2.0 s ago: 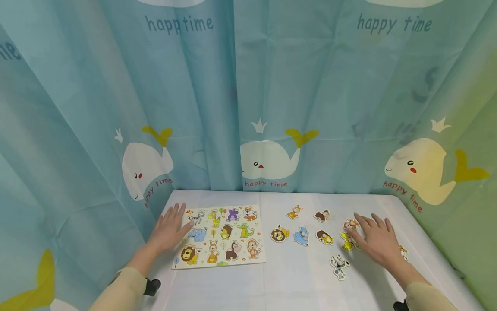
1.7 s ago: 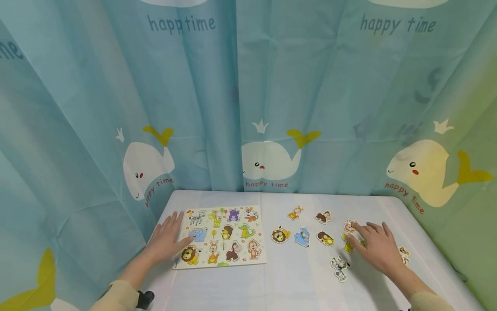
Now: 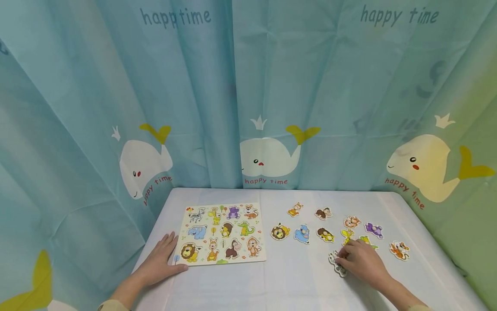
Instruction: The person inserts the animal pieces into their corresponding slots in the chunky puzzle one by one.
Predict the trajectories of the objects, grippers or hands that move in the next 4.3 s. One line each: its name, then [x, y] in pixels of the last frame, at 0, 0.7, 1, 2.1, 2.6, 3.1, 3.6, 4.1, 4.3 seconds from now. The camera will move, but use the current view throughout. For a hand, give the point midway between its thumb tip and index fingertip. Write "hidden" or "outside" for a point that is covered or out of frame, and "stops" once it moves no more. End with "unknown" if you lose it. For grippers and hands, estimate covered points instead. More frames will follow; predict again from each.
zebra puzzle piece: [338, 263] [330, 260] [329, 260] [327, 254] [307, 230] [273, 214] [249, 212] [231, 214] [223, 215]
right hand: [338, 262] [332, 260] [334, 261] [332, 255] [311, 230] [274, 215] [250, 212] [233, 213] [226, 214]

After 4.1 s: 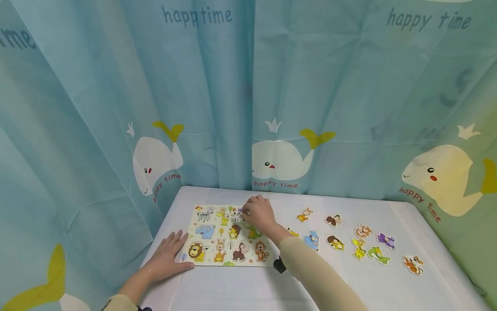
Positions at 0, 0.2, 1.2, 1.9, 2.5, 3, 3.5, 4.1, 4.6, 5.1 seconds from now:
zebra puzzle piece: [240, 216] [232, 216] [208, 216] stops
right hand: [242, 215] [235, 215] [211, 215] [205, 215] [204, 215] [209, 209] [236, 197] [290, 197] [331, 200] [348, 211]

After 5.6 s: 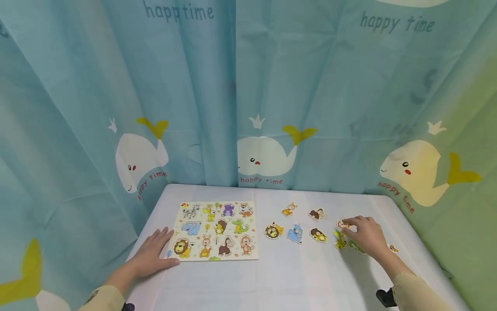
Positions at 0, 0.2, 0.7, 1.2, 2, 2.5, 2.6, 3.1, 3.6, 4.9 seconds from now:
yellow giraffe puzzle piece: [340, 239] [340, 239] [340, 239] [339, 240] [339, 239] [339, 240] [339, 239] [337, 234] [308, 214] [239, 205]
right hand: [343, 228] [345, 235] [344, 240] [344, 242] [345, 243] [344, 243] [344, 242] [342, 235] [312, 216] [241, 206]

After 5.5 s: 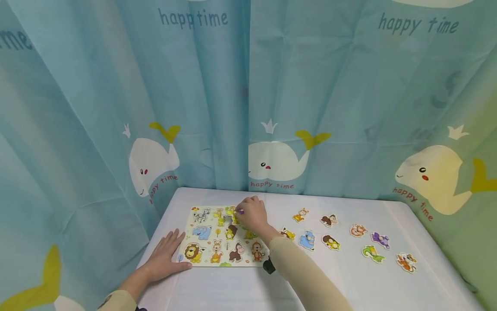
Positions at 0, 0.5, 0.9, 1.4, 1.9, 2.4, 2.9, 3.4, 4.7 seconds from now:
yellow giraffe puzzle piece: [232, 215] [223, 218] stops
right hand: [236, 214] [228, 215] [226, 216] [225, 216] [224, 216] [223, 216] [222, 217] [222, 217] [292, 202]

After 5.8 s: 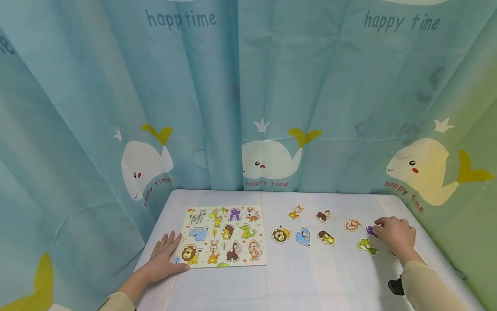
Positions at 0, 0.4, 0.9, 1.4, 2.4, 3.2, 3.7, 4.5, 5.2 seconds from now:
purple hippo puzzle piece: [372, 231] [372, 231] [372, 230] [371, 230] [371, 232] [367, 223] [333, 210] [284, 204] [251, 208]
right hand: [378, 227] [378, 233] [376, 233] [376, 233] [376, 233] [371, 224] [336, 212] [285, 205] [252, 209]

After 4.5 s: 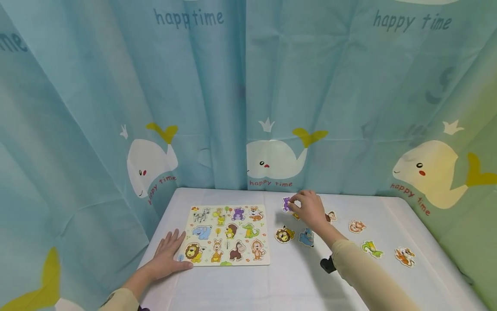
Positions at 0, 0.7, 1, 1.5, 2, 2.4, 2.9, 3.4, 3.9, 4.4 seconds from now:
purple hippo puzzle piece: [288, 205] [255, 208] [248, 210] [241, 213] [238, 214] stops
right hand: [289, 206] [256, 209] [250, 210] [244, 214] [240, 215] stops

